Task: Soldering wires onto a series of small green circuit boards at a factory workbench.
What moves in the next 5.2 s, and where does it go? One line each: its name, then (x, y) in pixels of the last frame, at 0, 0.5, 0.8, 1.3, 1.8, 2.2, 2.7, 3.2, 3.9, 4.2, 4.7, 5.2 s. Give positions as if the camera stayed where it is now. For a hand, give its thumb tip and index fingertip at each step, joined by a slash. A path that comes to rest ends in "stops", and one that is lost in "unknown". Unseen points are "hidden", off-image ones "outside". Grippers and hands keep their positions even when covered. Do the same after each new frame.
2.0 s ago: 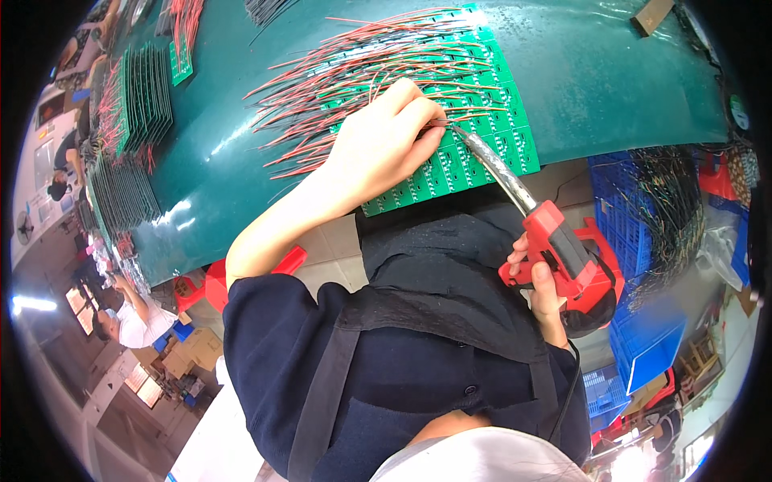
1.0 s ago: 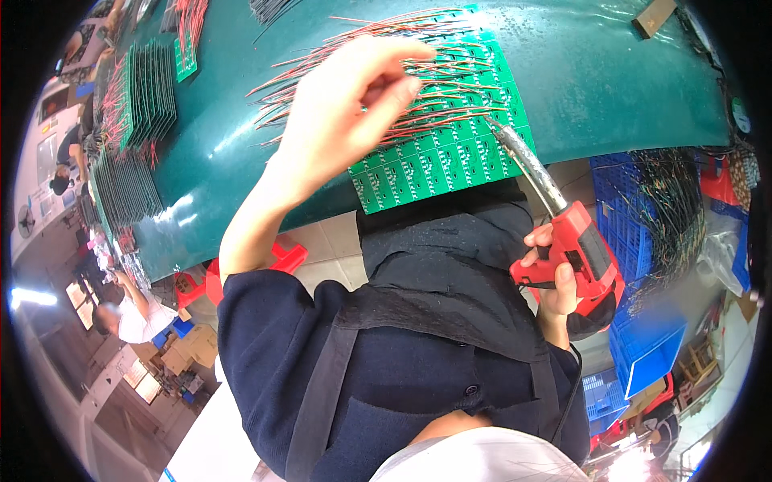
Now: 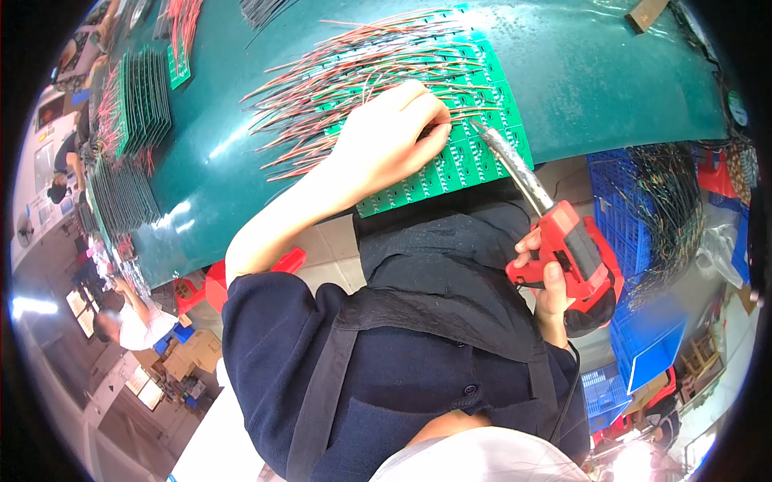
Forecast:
red soldering gun: (564, 239) (577, 242) (585, 239) (587, 239) (588, 235) (588, 237) (571, 239) (572, 242) (587, 245) (580, 244) (594, 245) (659, 104)
few thin black wires: hidden hidden hidden hidden outside (347, 24) (475, 116) (476, 120) (488, 121) stops
left hand: (445, 130)/(437, 122) (449, 130)/(444, 122) (400, 66)/(392, 57) outside outside (372, 12)/(363, 6) (469, 125)/(465, 115) (469, 125)/(464, 117) (479, 127)/(478, 118) (483, 125)/(480, 117) stops
right hand: (549, 266)/(535, 232) (563, 268)/(543, 235) (571, 261)/(555, 228) (573, 260)/(555, 228) (575, 259)/(557, 227) (578, 264)/(557, 231) (557, 263)/(542, 232) (558, 265)/(541, 236) (571, 272)/(563, 225) (561, 268)/(560, 220) (579, 270)/(564, 230) (678, 141)/(648, 85)

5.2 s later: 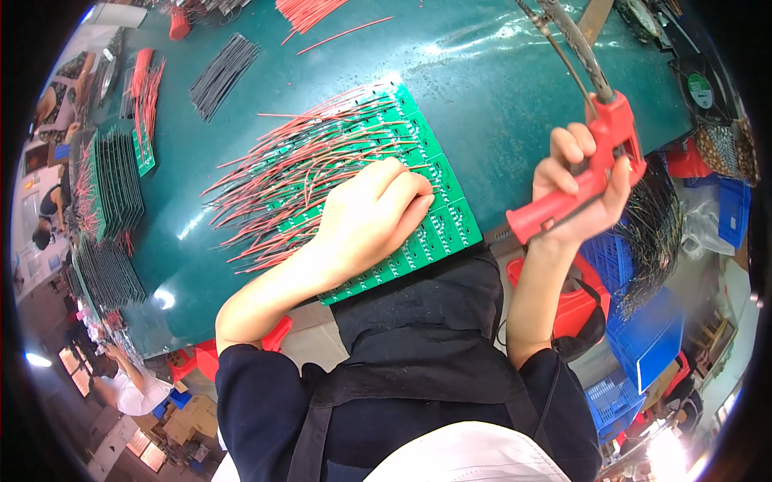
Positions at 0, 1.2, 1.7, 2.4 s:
red soldering gun: (609, 133) (591, 119) stops
left hand: (424, 197)/(422, 192) (346, 37)/(334, 17) outside (300, 5)/(307, 5)
right hand: (634, 167)/(595, 114) (605, 140)/(569, 87) (611, 142)/(573, 87) (611, 141)/(571, 79)

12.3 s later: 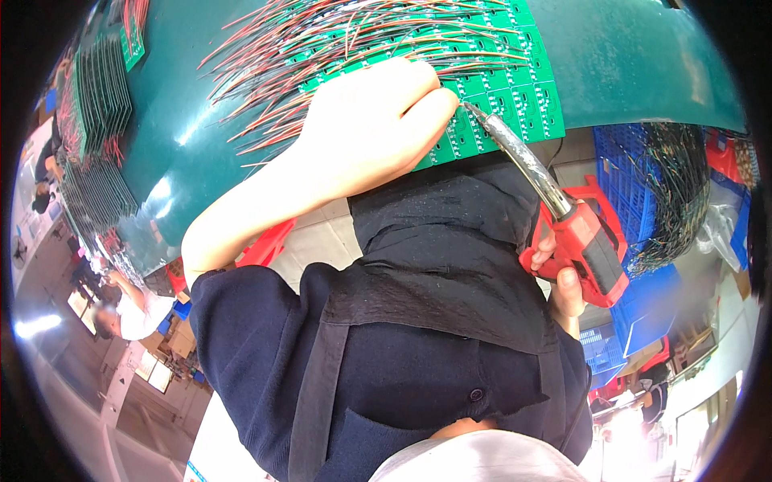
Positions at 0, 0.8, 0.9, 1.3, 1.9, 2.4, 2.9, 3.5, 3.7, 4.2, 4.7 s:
red soldering gun: (581, 239) (620, 234) (621, 235) (620, 238) (615, 236) (613, 234) (609, 234) (609, 233) (610, 232) (611, 235) (592, 240)
right hand: (570, 274)/(552, 232) (609, 269)/(585, 222) (607, 274)/(585, 224) (606, 275)/(585, 224) (601, 277)/(578, 226) (601, 274)/(576, 224) (594, 271)/(571, 225) (591, 271)/(568, 224) (598, 269)/(573, 221) (599, 272)/(574, 223) (577, 278)/(556, 234)

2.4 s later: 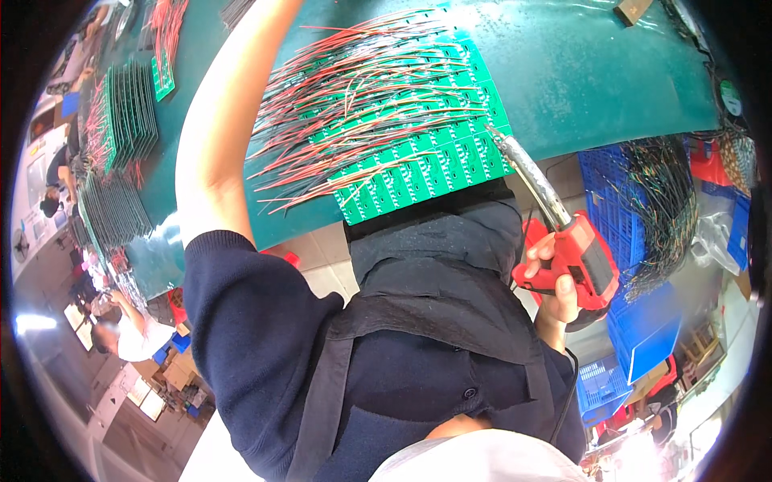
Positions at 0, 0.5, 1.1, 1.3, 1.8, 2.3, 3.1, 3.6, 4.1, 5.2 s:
red soldering gun: (579, 248) (575, 249) (575, 248) (577, 247) (577, 249) (562, 257) (582, 262) (554, 254) (556, 255) (567, 255)
few thin red wires: hidden hidden hidden hidden hidden (433, 142) (436, 142) (438, 141) (438, 142) (470, 137)
left hand: outside outside outside outside (356, 39)/(353, 37) (408, 159)/(439, 143) unknown
right hand: (568, 283)/(546, 246) (562, 282)/(541, 247) (560, 282)/(539, 246) (566, 280)/(544, 243) (566, 282)/(544, 244) (548, 291)/(530, 257) (566, 296)/(548, 251) (536, 291)/(529, 252) (548, 292)/(534, 249) (552, 289)/(540, 250)

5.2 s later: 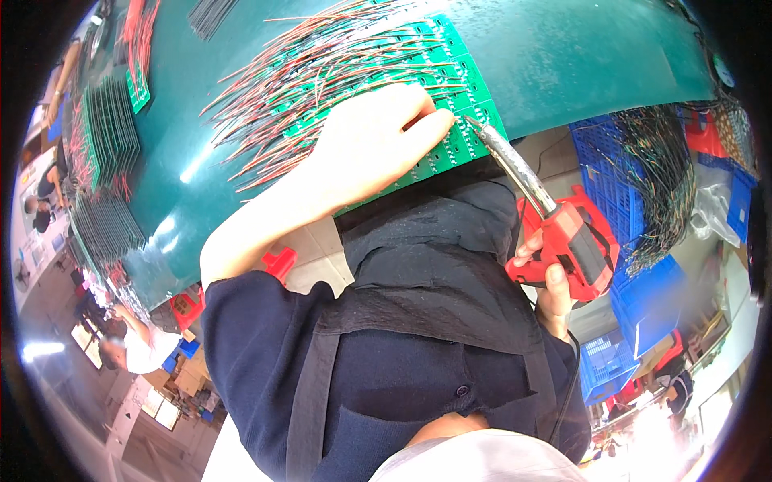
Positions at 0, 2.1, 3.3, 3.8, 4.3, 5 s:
red soldering gun: (566, 235) (732, 296) (622, 160) (529, 203) (523, 153) (510, 175)
small bunch of black wires: hidden hidden outside (217, 22) (290, 194) (333, 197)
left hand: (425, 135)/(447, 119) (453, 120)/(454, 105) outside (214, 56)/(220, 51) (289, 199)/(289, 181) (344, 207)/(350, 192)
right hand: (552, 272)/(537, 230) (733, 296)/(740, 262) (623, 196)/(589, 141) (521, 249)/(498, 186) (532, 195)/(495, 122) (520, 222)/(476, 159)

